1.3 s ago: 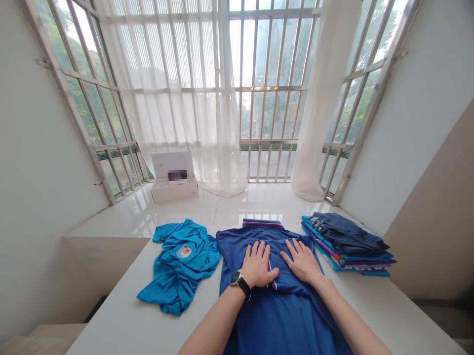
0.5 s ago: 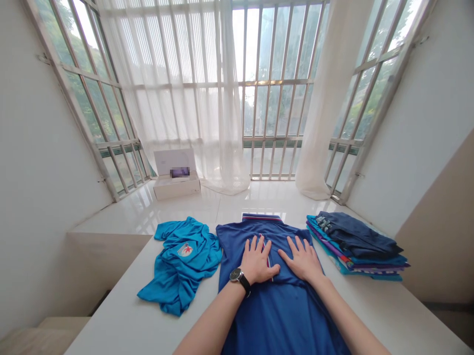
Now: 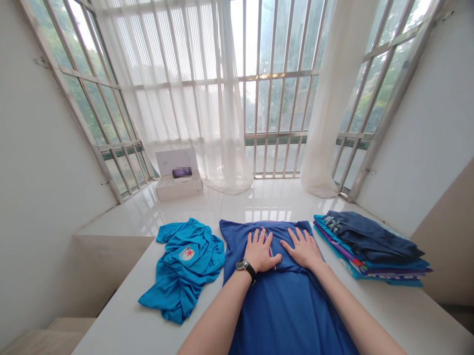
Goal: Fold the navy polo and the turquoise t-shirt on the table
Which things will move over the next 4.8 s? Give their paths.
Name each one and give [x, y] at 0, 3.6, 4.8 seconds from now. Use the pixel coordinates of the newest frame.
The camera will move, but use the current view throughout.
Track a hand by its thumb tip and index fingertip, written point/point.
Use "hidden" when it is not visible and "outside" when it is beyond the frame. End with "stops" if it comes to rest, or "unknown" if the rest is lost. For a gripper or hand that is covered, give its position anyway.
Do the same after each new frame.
navy polo shirt: [281, 300] outside hidden
left hand: [283, 256]/[272, 233] outside unknown
right hand: [282, 241]/[290, 229] outside outside/[232, 334]

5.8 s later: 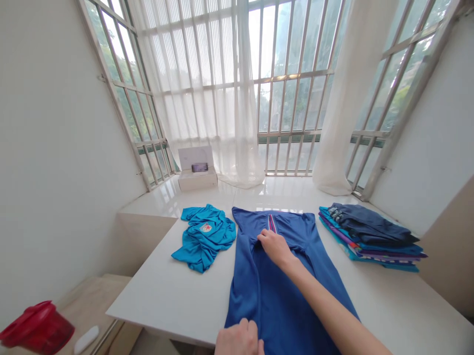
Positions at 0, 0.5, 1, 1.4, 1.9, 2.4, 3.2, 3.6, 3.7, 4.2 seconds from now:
navy polo shirt: [285, 282] [284, 284] [282, 275] [282, 274] [282, 266] stops
left hand: [255, 345]/[253, 340] [254, 270]/[255, 275] [280, 237]/[270, 222] [284, 227]/[273, 219] [283, 228]/[275, 215] [283, 227]/[278, 214] [286, 230]/[285, 218] [284, 230]/[286, 215] [283, 230]/[283, 214] [282, 225]/[279, 214]
right hand: [263, 241]/[258, 244] [293, 229]/[288, 228] [291, 234]/[298, 225] [290, 231]/[298, 223] [294, 228]/[301, 221] [294, 229]/[304, 222] [295, 228]/[296, 223] [302, 225]/[300, 220] stops

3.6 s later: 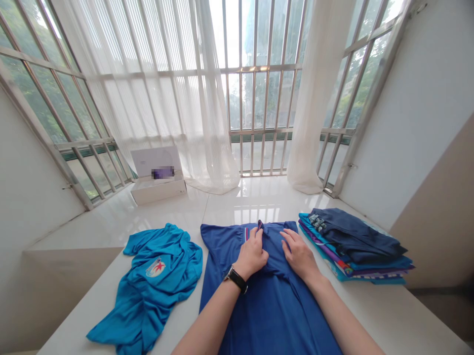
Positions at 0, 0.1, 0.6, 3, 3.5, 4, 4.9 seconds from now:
navy polo shirt: [264, 298] [263, 297] [265, 296] hidden hidden outside outside

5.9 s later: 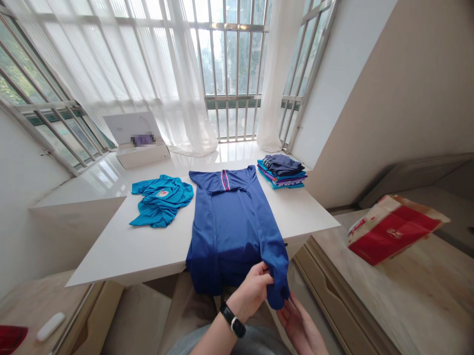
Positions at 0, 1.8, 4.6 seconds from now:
navy polo shirt: [234, 226] [234, 227] [233, 248]
left hand: [280, 284]/[283, 268] [273, 272]/[274, 266] [168, 258]/[169, 266]

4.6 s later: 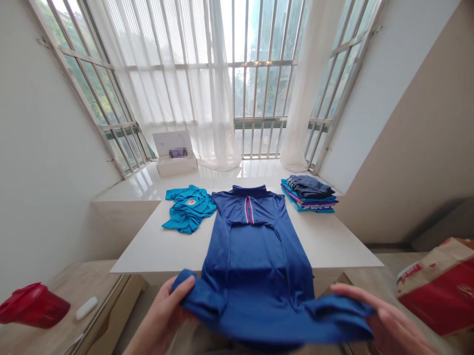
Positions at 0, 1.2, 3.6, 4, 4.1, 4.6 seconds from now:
navy polo shirt: [256, 266] [254, 243] hidden [261, 259] [262, 251] [264, 247]
left hand: [198, 263]/[196, 271] [223, 228]/[220, 229] unknown
right hand: [353, 278]/[321, 270] [285, 231]/[290, 234] unknown

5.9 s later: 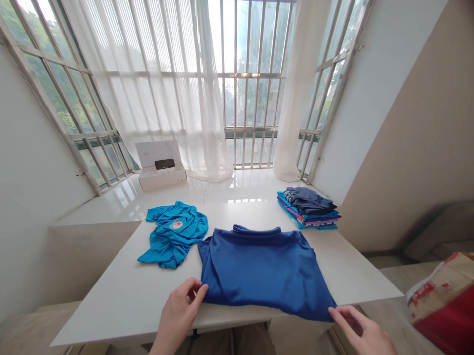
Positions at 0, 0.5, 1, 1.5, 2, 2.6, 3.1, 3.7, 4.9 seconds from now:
navy polo shirt: [264, 271] [262, 273] [261, 275] [258, 270] [254, 258] stops
left hand: [207, 284]/[203, 295] [198, 290]/[194, 302] [200, 268]/[198, 273] [215, 237]/[213, 237] [213, 226]/[215, 229] [214, 226]/[212, 227] [211, 224]/[208, 229] [215, 225]/[211, 236] [211, 223]/[212, 222]

